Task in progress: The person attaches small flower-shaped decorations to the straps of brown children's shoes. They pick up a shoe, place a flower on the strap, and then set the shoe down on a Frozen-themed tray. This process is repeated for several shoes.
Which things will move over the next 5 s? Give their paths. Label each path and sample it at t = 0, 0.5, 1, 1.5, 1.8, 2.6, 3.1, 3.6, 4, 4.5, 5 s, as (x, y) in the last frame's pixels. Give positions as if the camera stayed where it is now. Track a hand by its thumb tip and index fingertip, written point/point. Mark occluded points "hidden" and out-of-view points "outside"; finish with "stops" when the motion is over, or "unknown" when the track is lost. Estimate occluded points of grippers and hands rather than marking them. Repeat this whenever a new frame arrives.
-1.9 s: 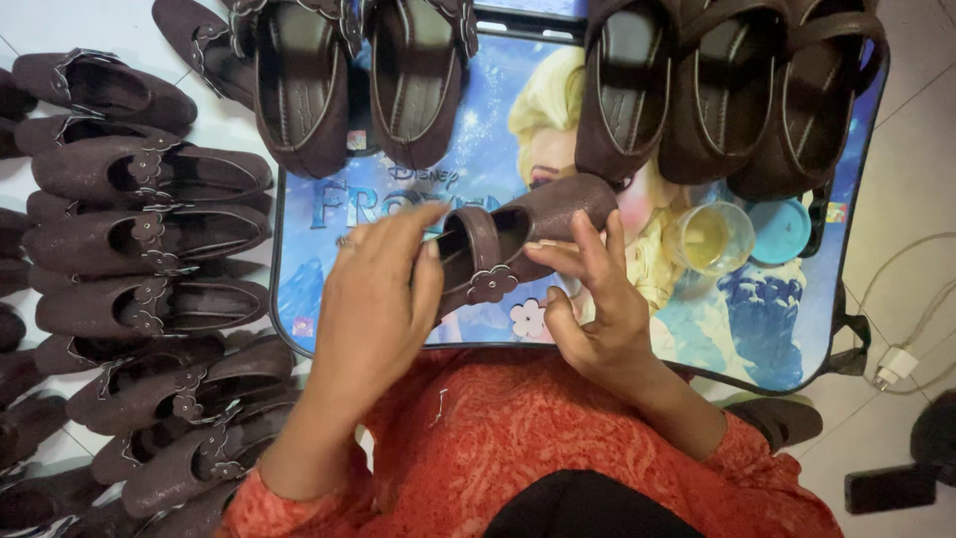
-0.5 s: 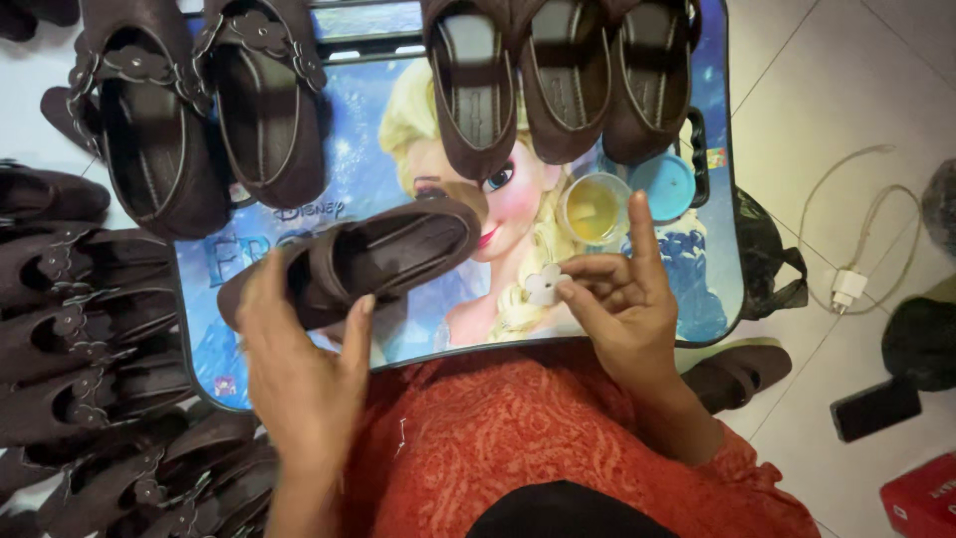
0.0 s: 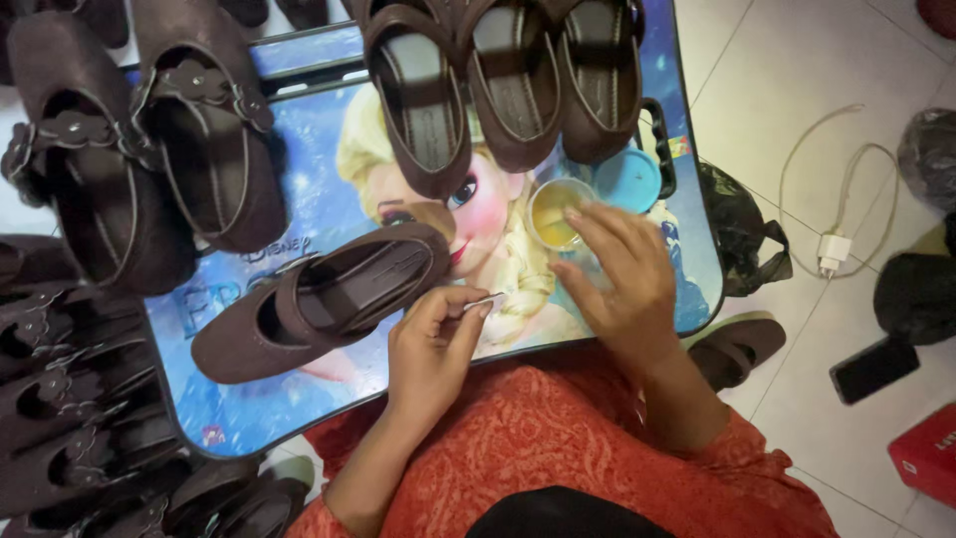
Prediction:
brown strap shoe: (321, 303) (321, 303) (321, 303) (321, 303) (321, 303) (321, 303) (321, 303) (321, 303) (312, 288) (327, 320) (328, 322)
brown flower decoration with white back: (484, 302) (489, 295) (486, 298) (511, 296) (505, 304) (493, 311) (478, 342) (353, 370) (314, 346) (303, 346) (292, 355)
left hand: (483, 308)/(480, 297) (490, 303)/(481, 284) (489, 305)/(479, 281) (495, 315)/(488, 265) (490, 318)/(485, 265) (471, 321)/(461, 264) (457, 341)/(455, 283) (322, 362)/(282, 359) (334, 337)/(304, 337) (343, 379)/(308, 341) (330, 356)/(318, 358)
right hand: (552, 266)/(573, 215) (524, 257)/(556, 210) (549, 287)/(579, 243) (554, 331)/(544, 305) (535, 319)/(514, 299) (535, 316)/(507, 307) (531, 325)/(524, 319) (424, 343)/(405, 290) (385, 319)/(361, 259) (371, 323)/(348, 264) (366, 327)/(341, 268)

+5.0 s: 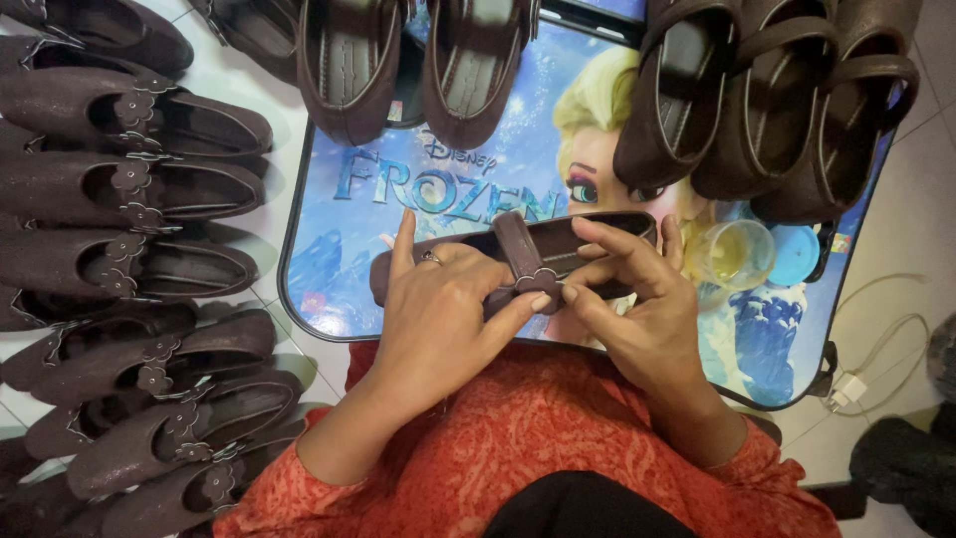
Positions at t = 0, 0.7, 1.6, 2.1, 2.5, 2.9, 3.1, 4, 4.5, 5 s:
brown strap shoe: (512, 266) (516, 284) (515, 305) (517, 302) (519, 308) (557, 286) (564, 279) (568, 258) stops
brown flower decoration with white back: (538, 290) (529, 332) (523, 356) (528, 348) (530, 360) (568, 314) (579, 301) (586, 280) stops
left hand: (539, 303)/(509, 297) (528, 342)/(501, 327) (522, 359)/(501, 349) (529, 350)/(506, 345) (538, 371)/(512, 345) (573, 319)/(534, 309) (587, 303)/(556, 291) (549, 305)/(543, 267) stops
right hand: (567, 290)/(577, 227) (546, 336)/(566, 251) (539, 362)/(547, 295) (547, 355)/(569, 280) (566, 368)/(601, 299) (597, 348)/(674, 264) (601, 334)/(674, 232) (608, 296)/(677, 205) (605, 289)/(671, 205) (609, 289)/(669, 217)

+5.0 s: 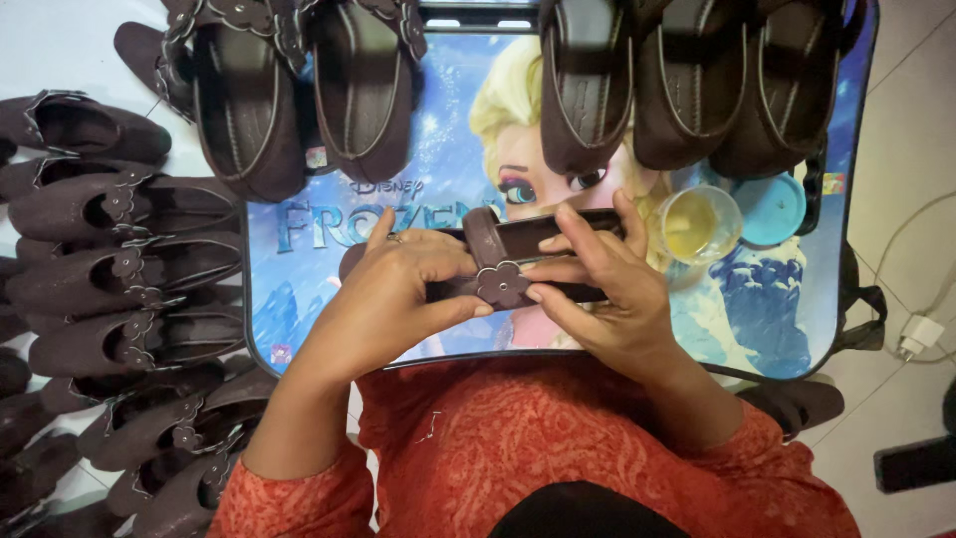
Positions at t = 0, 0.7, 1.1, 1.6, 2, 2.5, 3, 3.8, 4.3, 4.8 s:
brown strap shoe: (485, 263) (488, 268) (450, 278) (429, 260) stops
brown flower decoration with white back: (502, 284) (503, 297) (460, 323) (444, 305) (468, 309) stops
left hand: (481, 318)/(472, 281) (497, 309)/(467, 300) (461, 330)/(429, 328) (447, 312)/(424, 306) (472, 325)/(387, 316) (710, 270)/(706, 183) (699, 271)/(702, 188) (699, 280)/(714, 196) (695, 277)/(704, 193) (693, 280)/(700, 194)
right hand: (534, 292)/(562, 208) (555, 318)/(575, 238) (657, 385)/(676, 323) (743, 339)/(743, 271) (788, 302)/(763, 254) (760, 272)/(735, 228) (719, 297)/(727, 247) (756, 254)/(735, 238) (707, 307)/(716, 264) (749, 286)/(729, 272)

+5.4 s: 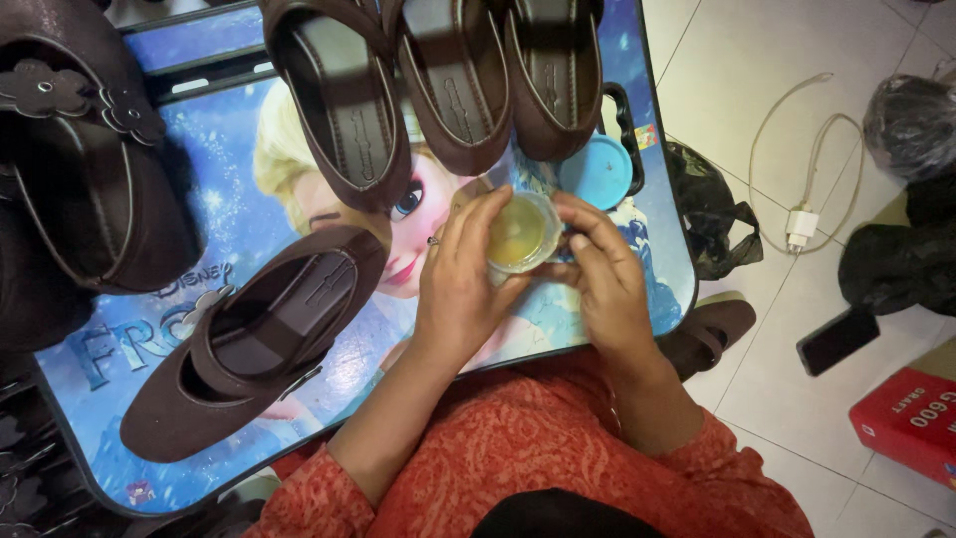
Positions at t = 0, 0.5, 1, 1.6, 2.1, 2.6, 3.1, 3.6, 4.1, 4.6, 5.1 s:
clear cup of yellow glue: (521, 232) (522, 236) (526, 254) (531, 252) (531, 252) (532, 251) (532, 249) (532, 253) (569, 241) (560, 244) (560, 244)
black plastic bag: (711, 211) (711, 211) (711, 211) (739, 204) (717, 230) (748, 221) (732, 222) (727, 227) (737, 245) stops
bunch of flower decorations: hidden hidden hidden hidden hidden hidden hidden (695, 228) (759, 339) (430, 295) (456, 277)
left hand: (530, 280)/(505, 193) (537, 276)/(505, 193) (554, 295)/(512, 194) (564, 295)/(510, 191) (556, 287)/(507, 192) (552, 283)/(511, 196) (554, 282)/(510, 193) (563, 303)/(508, 194) (587, 299)/(525, 187) (369, 413)/(353, 400) (438, 327)/(441, 294)
right hand: (578, 240)/(555, 217) (588, 264)/(574, 223) (747, 207)/(816, 153) (823, 184)/(870, 115) (756, 213)/(843, 170) (680, 189)/(735, 113) (664, 209)/(717, 133) (694, 227)/(764, 144) (722, 376)/(799, 224) (404, 346)/(360, 268) (574, 258)/(579, 224)

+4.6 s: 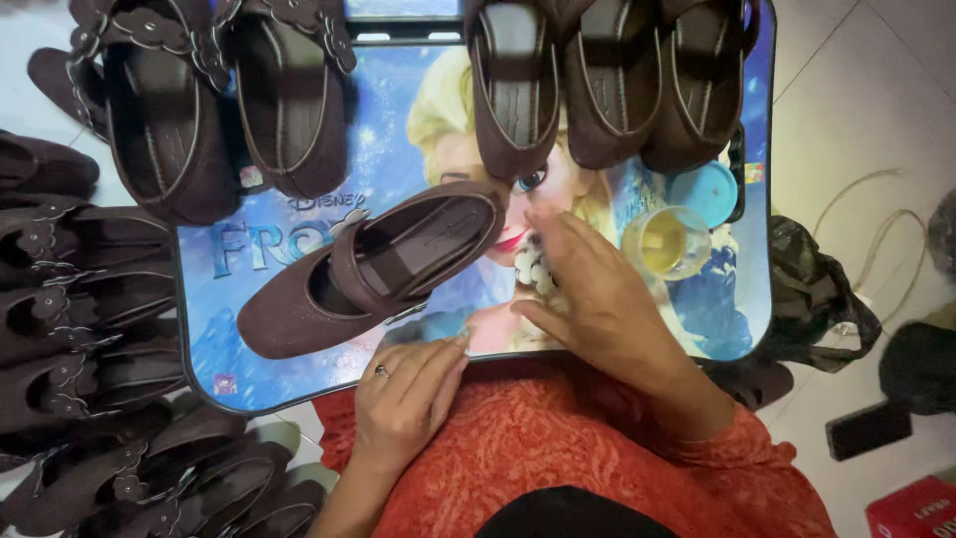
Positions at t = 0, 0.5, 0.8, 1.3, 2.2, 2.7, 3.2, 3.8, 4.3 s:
brown flower decoration with white back: hidden (534, 203) (546, 182) (541, 186) (598, 280) (553, 299) (506, 310) (448, 306) (373, 274)
left hand: (463, 357)/(460, 337) (550, 290)/(567, 258) (572, 232)/(566, 190) (567, 229)/(553, 197) (577, 287)/(577, 226) (523, 312)/(525, 246) (476, 317)/(471, 250) (419, 308)/(412, 245) (348, 266)/(356, 201)
right hand: (521, 298)/(539, 203) (685, 258)/(698, 228) (630, 289)/(662, 242) (670, 315)/(693, 268) (654, 334)/(639, 314) (575, 320)/(554, 301) (538, 327)/(508, 317) (508, 308)/(466, 300) (413, 265)/(400, 198)

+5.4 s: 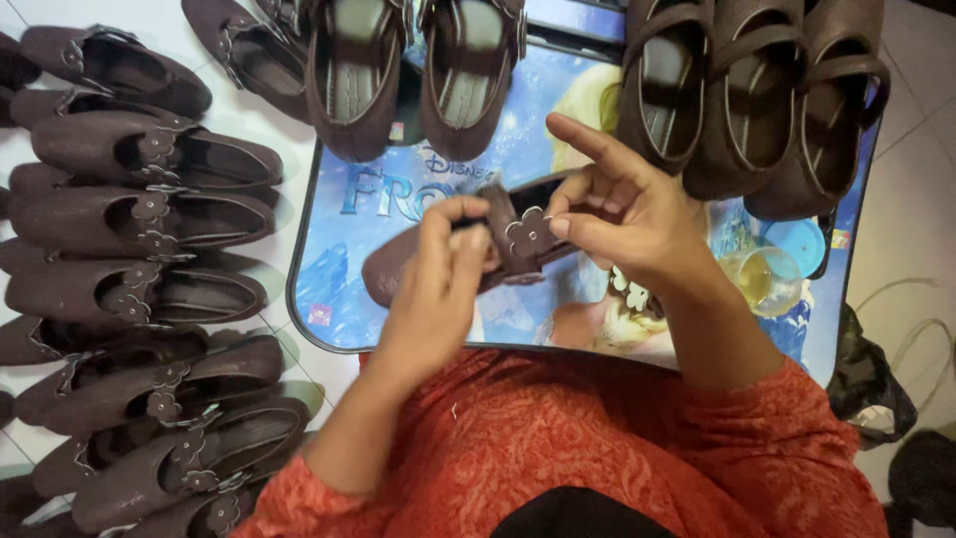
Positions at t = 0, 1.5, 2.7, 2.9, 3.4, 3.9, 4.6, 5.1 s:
brown strap shoe: (481, 244) (472, 199) (476, 201) (476, 201) (475, 198) (477, 199) (480, 203) (476, 212)
brown flower decoration with white back: (521, 278) (488, 252) (484, 250) (482, 250) (486, 252) (486, 252) (484, 259) hidden
brown flower decoration with white back: (530, 235) (475, 224) (473, 226) (474, 226) (470, 225) (471, 227) (472, 238) (479, 261)
left hand: (479, 234)/(480, 210) (460, 232)/(438, 136) (464, 228)/(451, 168) (465, 227)/(453, 165) (443, 198)/(450, 150) (464, 225)/(453, 163) (471, 235)/(455, 164) (477, 265)/(452, 168)
right hand: (557, 227)/(553, 119) (494, 217)/(503, 115) (473, 261)/(501, 123) (470, 259)/(493, 126) (502, 228)/(560, 101) (491, 227)/(542, 95) (513, 206)/(571, 79) (499, 199)/(487, 109)

